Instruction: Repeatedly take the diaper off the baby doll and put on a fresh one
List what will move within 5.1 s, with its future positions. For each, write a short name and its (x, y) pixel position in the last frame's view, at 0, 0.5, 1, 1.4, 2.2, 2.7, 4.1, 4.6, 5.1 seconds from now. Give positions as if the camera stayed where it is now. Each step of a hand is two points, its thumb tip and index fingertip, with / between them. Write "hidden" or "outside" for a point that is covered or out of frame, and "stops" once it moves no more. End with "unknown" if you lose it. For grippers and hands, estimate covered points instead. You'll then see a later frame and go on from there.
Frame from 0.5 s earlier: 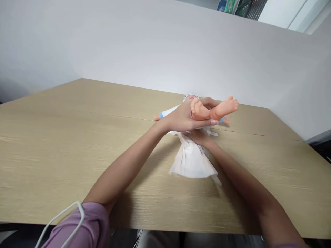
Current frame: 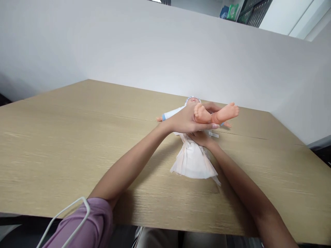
baby doll in white outfit: (194, 119) (196, 117) (201, 123) (196, 124) (196, 127) stops
white disposable diaper: hidden (194, 152) (193, 156) (193, 156) (194, 156) (197, 135) (190, 143) stops
left hand: (220, 130)/(223, 118) (217, 133)/(223, 119) (205, 157)/(213, 141) (174, 165)/(186, 155) (184, 171)/(187, 154) (190, 124)/(184, 129) (210, 137)/(209, 128) (209, 137)/(208, 128) (205, 139)/(208, 116)

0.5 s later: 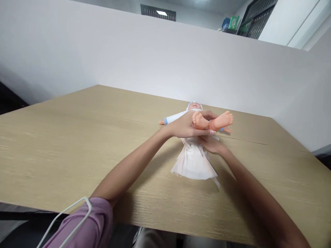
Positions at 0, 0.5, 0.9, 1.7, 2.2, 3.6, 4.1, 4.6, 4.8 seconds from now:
baby doll in white outfit: (195, 121) (199, 126) (195, 127) (195, 130) stops
white disposable diaper: (194, 155) (193, 159) (193, 159) (194, 160) (197, 138) (190, 147) (192, 148) (192, 147) (193, 145)
left hand: (214, 135)/(221, 123) (203, 159)/(211, 143) (174, 167)/(186, 157) (184, 174)/(187, 157) (190, 127)/(185, 132) (209, 140)/(209, 132) (209, 141)/(209, 131) (205, 143)/(208, 121) (201, 132)/(203, 118)
right hand: (200, 137)/(196, 137) (206, 152)/(206, 132) (216, 164)/(207, 163) (210, 171)/(204, 158) (208, 132)/(206, 136) (213, 145)/(218, 149) (214, 133)/(214, 138) (205, 136)/(201, 133) (206, 144)/(200, 134)

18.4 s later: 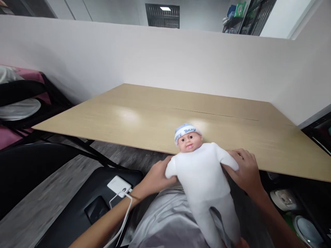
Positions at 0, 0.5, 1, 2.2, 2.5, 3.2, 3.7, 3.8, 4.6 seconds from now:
baby doll in white outfit: (204, 187) (203, 153) (199, 128) (199, 109) stops
left hand: (174, 177)/(178, 163) (179, 142)/(180, 131) (183, 121)/(177, 117) (177, 108)/(176, 105) (174, 111)/(172, 107) (174, 111)/(173, 106) (173, 111)/(173, 106) (173, 111)/(173, 106) (182, 123)/(183, 121)
right hand: (225, 160)/(225, 155) (225, 146)/(227, 143) (218, 126)/(218, 125) (220, 114)/(223, 110) (219, 118)/(225, 113) stops

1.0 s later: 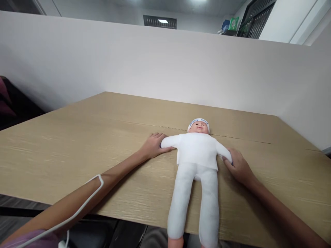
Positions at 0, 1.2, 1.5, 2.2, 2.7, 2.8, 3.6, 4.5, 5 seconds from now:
baby doll in white outfit: (198, 159) (197, 128) stops
left hand: (174, 149)/(167, 141) (168, 127)/(166, 122) (163, 130)/(161, 125) (163, 131)/(163, 124) (163, 131)/(163, 123) (163, 131)/(162, 123) (169, 161)/(172, 157) outside outside
right hand: (224, 157)/(223, 152) (223, 134)/(227, 128) (222, 140)/(230, 133) (221, 141)/(228, 135) (221, 141)/(228, 135) unknown

